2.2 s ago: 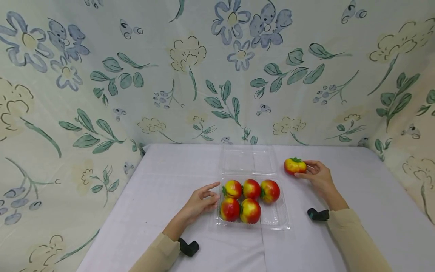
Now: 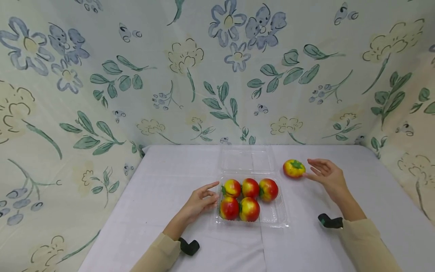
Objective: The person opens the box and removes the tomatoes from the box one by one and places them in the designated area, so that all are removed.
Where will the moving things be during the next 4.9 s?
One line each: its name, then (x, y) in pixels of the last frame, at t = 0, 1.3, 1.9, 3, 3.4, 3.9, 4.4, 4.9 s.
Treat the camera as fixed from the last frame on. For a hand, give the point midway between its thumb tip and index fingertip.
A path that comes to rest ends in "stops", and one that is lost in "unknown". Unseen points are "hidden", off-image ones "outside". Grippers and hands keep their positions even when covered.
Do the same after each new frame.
right hand: (312, 166) (299, 174) (293, 181) (272, 196) (265, 200) (260, 204) (256, 205) (254, 207)

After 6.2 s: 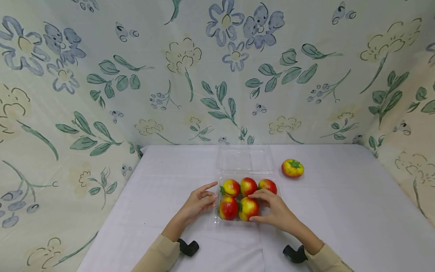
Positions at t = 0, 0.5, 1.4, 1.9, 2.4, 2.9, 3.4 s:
red and yellow tomato: (249, 209) (249, 209) (252, 205) (254, 203) (257, 200) (262, 197) (267, 195)
right hand: (252, 209) (252, 209) (258, 205) (262, 201) (266, 198) (271, 197) (275, 194)

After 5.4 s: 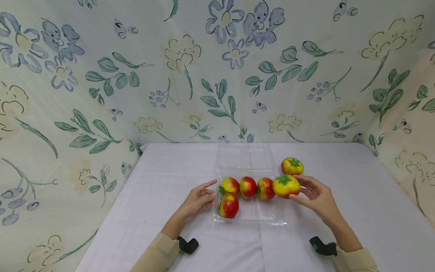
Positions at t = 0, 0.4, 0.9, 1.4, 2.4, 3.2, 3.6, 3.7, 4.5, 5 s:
red and yellow tomato: (286, 187) (290, 185) (295, 184) (299, 183) (309, 179) (313, 173) (317, 170) (318, 170) (321, 167) (319, 165)
right hand: (297, 186) (300, 185) (305, 184) (310, 184) (319, 180) (325, 174) (328, 171) (329, 171) (332, 168) (330, 165)

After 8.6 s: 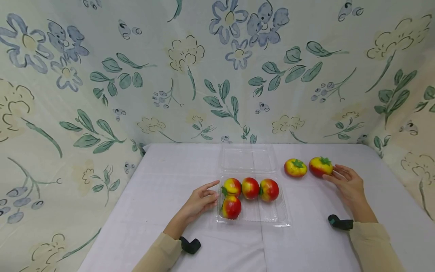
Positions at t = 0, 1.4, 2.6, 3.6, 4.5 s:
right hand: (333, 169) (333, 168) (306, 178) (276, 189) (252, 200)

